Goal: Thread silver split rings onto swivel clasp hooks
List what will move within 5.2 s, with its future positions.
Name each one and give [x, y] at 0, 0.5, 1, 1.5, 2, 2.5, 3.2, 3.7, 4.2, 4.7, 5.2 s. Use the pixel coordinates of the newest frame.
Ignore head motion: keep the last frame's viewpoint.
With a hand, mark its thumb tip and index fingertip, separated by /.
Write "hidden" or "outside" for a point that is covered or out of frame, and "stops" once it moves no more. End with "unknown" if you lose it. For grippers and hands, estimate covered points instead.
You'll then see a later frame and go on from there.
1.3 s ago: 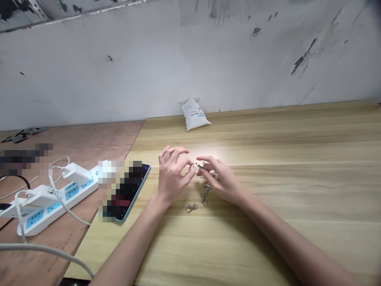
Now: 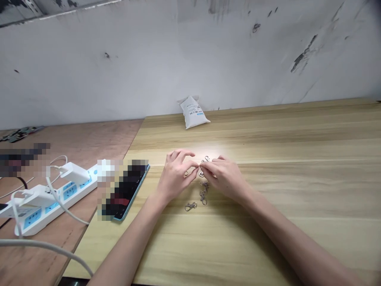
silver swivel clasp hook: [190, 207] [190, 207] [190, 207] [190, 207] [190, 207] [190, 207] [189, 205] [206, 207] stops
silver swivel clasp hook: hidden hidden hidden hidden hidden [211, 176] [211, 176] [211, 176] [203, 175] [202, 171] [204, 169]
left hand: [198, 168]/[200, 168] [199, 166]/[201, 165] [197, 167]/[199, 169] [200, 169]/[201, 172] [186, 173]/[187, 177] [188, 176]/[190, 180] [190, 175]/[192, 179] [192, 174]/[194, 176] [202, 177]/[200, 176] [199, 172]/[200, 173] [200, 168]/[203, 168]
right hand: [202, 167]/[201, 173] [202, 165]/[197, 171] [201, 168]/[198, 173] [196, 176]/[195, 187] [206, 169]/[205, 173] [211, 189]/[209, 191] [193, 204]/[192, 198] [218, 182]/[212, 176] [206, 173]/[205, 174] [206, 171]/[204, 171] [205, 171]/[204, 177]

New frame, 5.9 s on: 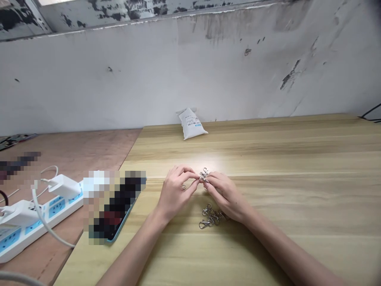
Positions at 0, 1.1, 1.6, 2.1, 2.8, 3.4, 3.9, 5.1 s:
silver swivel clasp hook: [202, 180] [202, 182] [200, 181] [198, 181] [199, 179] [198, 181] [199, 180] [200, 210]
left hand: [198, 180]/[200, 180] [204, 181]/[203, 187] [203, 183]/[202, 190] [195, 180]/[195, 183] [192, 180]/[194, 181] [193, 180]/[195, 182] [194, 180]/[196, 182] [184, 187]/[183, 190]
right hand: [206, 182]/[206, 193] [206, 183]/[204, 187] [205, 182]/[201, 181] [201, 186]/[202, 196] [207, 178]/[199, 170] [204, 184]/[199, 181] [205, 183]/[206, 196] [211, 180]/[210, 182]

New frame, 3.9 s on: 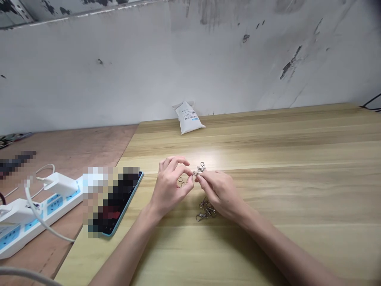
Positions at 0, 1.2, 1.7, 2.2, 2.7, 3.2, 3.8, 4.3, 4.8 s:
silver swivel clasp hook: [195, 174] [196, 203] stops
silver swivel clasp hook: hidden [205, 180] [204, 180] [200, 181] [198, 173] [200, 175] [201, 178] [198, 178] [198, 176]
left hand: [190, 175]/[192, 177] [180, 182]/[180, 184] [189, 184]/[190, 184] [197, 181]/[201, 182] [194, 175]/[198, 175] [197, 177]/[199, 178] [199, 179]/[199, 182] [197, 181]/[198, 184] [195, 180]/[195, 182]
right hand: [200, 177]/[202, 190] [208, 174]/[206, 176] [209, 181]/[208, 184] [203, 181]/[202, 183] [200, 175]/[197, 177] [203, 178]/[204, 182] [204, 179]/[203, 182] [203, 180]/[201, 183] [201, 179]/[198, 180]

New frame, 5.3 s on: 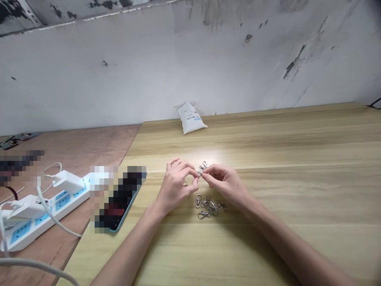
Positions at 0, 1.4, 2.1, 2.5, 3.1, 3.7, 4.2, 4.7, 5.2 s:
silver swivel clasp hook: [199, 174] [199, 174] [198, 180] [202, 186] [202, 192] stops
left hand: [196, 177]/[197, 179] [195, 178]/[197, 180] [196, 178]/[197, 181] [190, 181]/[190, 184] [189, 178]/[190, 178] [200, 179]/[200, 180] [198, 174]/[199, 176] [192, 171]/[193, 174] [195, 179]/[196, 182]
right hand: [202, 175]/[201, 179] [206, 174]/[202, 176] [202, 183]/[199, 187] [206, 188]/[203, 191] [203, 175]/[202, 173] [203, 168]/[203, 173] [199, 170]/[200, 175] [198, 175]/[199, 176] [206, 175]/[200, 182]

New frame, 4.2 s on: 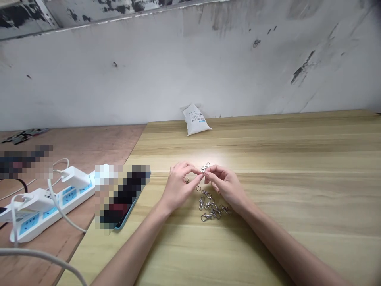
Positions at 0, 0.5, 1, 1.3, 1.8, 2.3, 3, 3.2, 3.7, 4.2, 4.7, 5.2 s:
silver swivel clasp hook: [204, 172] [201, 173] [204, 180] [201, 174] outside outside outside hidden hidden hidden hidden hidden
left hand: [202, 176]/[203, 177] [197, 173]/[198, 175] [200, 181]/[200, 183] [197, 176]/[199, 176] [197, 173]/[199, 174] [192, 176]/[193, 177] [200, 180]/[198, 171] [202, 185]/[198, 174] [190, 175]/[189, 166] [192, 178]/[194, 177] [193, 179]/[196, 181] [195, 175]/[196, 172]
right hand: [204, 171]/[205, 176] [203, 177]/[204, 177] [210, 177]/[205, 183] [207, 175]/[205, 174] [202, 179]/[203, 188] [190, 209]/[189, 214] outside/[171, 256] outside [207, 277]/[194, 221] [213, 205]/[204, 192] [210, 168]/[205, 166] [207, 172]/[207, 175]

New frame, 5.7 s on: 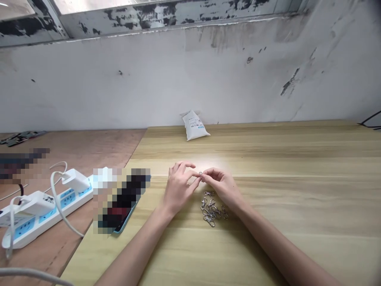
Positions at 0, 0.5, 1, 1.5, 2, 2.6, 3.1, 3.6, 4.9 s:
silver swivel clasp hook: [201, 176] [198, 176] [200, 177] [204, 188] hidden hidden hidden hidden hidden
silver swivel clasp hook: [200, 174] [200, 174] [200, 174] [200, 174] [200, 175] [199, 176] [199, 177] [207, 178] [201, 176]
left hand: [200, 177]/[201, 177] [195, 177]/[197, 177] [195, 180]/[197, 183] [183, 180]/[183, 183] [188, 178]/[189, 180] [197, 177]/[199, 179] [199, 179]/[199, 181] [202, 189]/[204, 185] [200, 179]/[201, 182]
right hand: [201, 175]/[200, 177] [199, 179]/[198, 181] [207, 177]/[201, 179] [205, 185]/[206, 190] [203, 175]/[200, 177] [201, 176]/[199, 179] [200, 178]/[195, 178] [210, 177]/[204, 179] [204, 178]/[198, 177]

